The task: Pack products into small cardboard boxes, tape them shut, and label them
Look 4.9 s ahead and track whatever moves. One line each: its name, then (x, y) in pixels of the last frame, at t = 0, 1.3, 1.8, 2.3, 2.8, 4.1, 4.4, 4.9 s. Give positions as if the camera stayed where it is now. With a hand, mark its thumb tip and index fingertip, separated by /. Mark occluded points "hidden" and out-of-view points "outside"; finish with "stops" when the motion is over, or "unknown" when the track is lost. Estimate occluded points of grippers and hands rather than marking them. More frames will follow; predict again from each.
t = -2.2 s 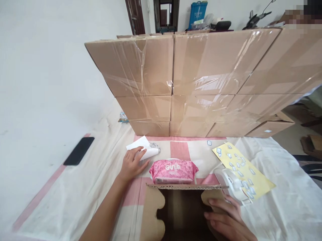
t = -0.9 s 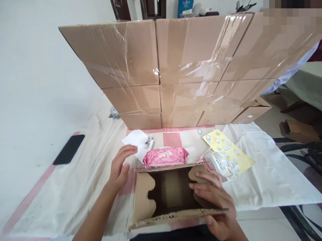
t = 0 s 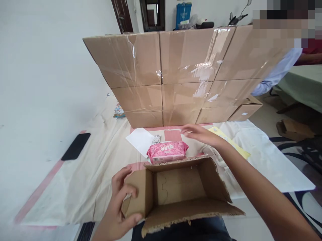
small cardboard box: (179, 191) (181, 195) (175, 205) (199, 233) (194, 219) (196, 203) (193, 194) (185, 176)
pink wet wipes pack: (168, 151) hidden (187, 183) (194, 187) (182, 199) (175, 172) stops
left hand: (140, 210)/(134, 199) (148, 205)/(143, 203) (146, 207)/(143, 200) (158, 225)/outside (147, 212)/(156, 219) (164, 229)/(163, 197) (161, 199)/(148, 172) (183, 201)/(185, 178)

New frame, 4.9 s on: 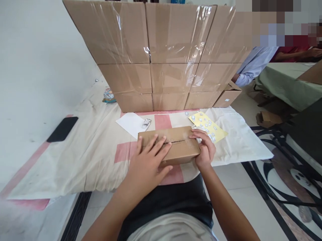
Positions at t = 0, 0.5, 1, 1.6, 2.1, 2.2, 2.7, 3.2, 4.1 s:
small cardboard box: (170, 145) (170, 136) (162, 137) stops
left hand: (166, 162)/(169, 144) (167, 152)/(172, 138) (222, 172)/(231, 171) (209, 167)/(214, 159) (209, 165)/(214, 157) (209, 166)/(214, 157) (208, 166)/(214, 157) (209, 164)/(213, 157) (208, 148)/(200, 132)
right hand: (201, 143)/(192, 131) (209, 136)/(206, 138) (208, 132)/(207, 140) (204, 134)/(210, 142) (209, 133)/(210, 141) (208, 133)/(211, 141) (210, 140)/(214, 147) (207, 134)/(212, 142) (205, 133)/(209, 144)

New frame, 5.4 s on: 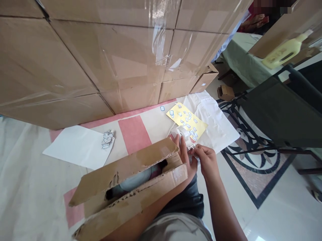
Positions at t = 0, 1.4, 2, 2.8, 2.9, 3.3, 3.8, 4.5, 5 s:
white tape dispenser: (182, 138) (184, 138) (183, 138) (183, 138) (184, 138) (184, 140) (188, 146) (206, 171) (206, 171)
strip of clear tape: (193, 148) (193, 152) (193, 152) (192, 151) (192, 151) (192, 152) (199, 166) (194, 205) (167, 231)
left hand: (191, 155)/(183, 137) (192, 153)/(186, 138) (191, 155)/(187, 138) (189, 158)/(185, 139) (189, 158)/(185, 139) (188, 159)/(186, 139) (199, 167)/(201, 154) (193, 214)/(192, 197) (163, 231)/(170, 230)
right hand: (193, 149)/(195, 158) (194, 151)/(203, 165) (193, 155)/(203, 167) (192, 149)/(200, 163) (192, 149)/(199, 162) (192, 152)/(194, 163) (206, 169)/(211, 185) (200, 211)/(218, 231) (171, 235)/outside

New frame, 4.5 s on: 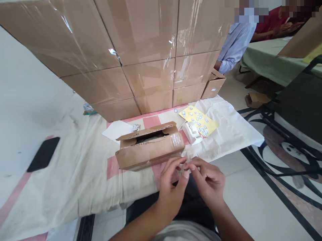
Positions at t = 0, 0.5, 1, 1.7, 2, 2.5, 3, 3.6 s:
strip of clear tape: (186, 165) (167, 174) (150, 181) (148, 169) (139, 159) (128, 149) stops
left hand: (185, 171)/(186, 161) (162, 180)/(166, 178) (138, 191)/(143, 191) (140, 178)/(143, 177) (131, 167)/(133, 165) (118, 153)/(120, 154) (119, 152)/(120, 154) (117, 151)/(118, 153)
right hand: (190, 169)/(205, 186) (167, 180)/(181, 195) (172, 156)/(172, 160) (158, 141)/(156, 144) (159, 142)/(156, 144) (157, 146)/(154, 146) (156, 146)/(156, 148) (157, 147)/(150, 140)

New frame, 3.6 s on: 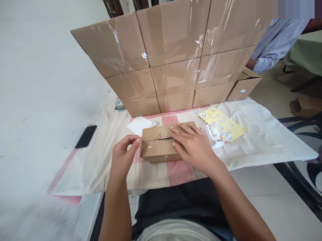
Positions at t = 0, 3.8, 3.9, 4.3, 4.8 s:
right hand: (175, 141)/(169, 134) (221, 123)/(219, 123) (222, 123)/(220, 124) (224, 125)/(222, 125) (226, 126)/(224, 127)

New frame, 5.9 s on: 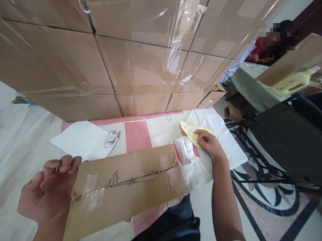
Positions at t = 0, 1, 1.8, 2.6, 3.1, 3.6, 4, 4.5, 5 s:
small cardboard box: (126, 187) (126, 187) (126, 187) (126, 187) (126, 187) (134, 187) (141, 187) stops
small white label sticker: hidden hidden hidden (211, 137) (218, 141) (195, 163) (179, 173) (178, 176) (178, 177)
left hand: (47, 169)/(57, 169) (37, 177)/(47, 171) (45, 179)/(46, 171) (44, 171)/(50, 169) (41, 177)/(47, 172) unknown
right hand: (200, 141)/(200, 142) (200, 139)/(202, 142) (201, 137)/(202, 140) (210, 137)/(211, 137) (218, 142)/(217, 137) (196, 162)/(195, 155) (178, 176)/(181, 167) (179, 179)/(184, 172) (178, 178)/(183, 172)

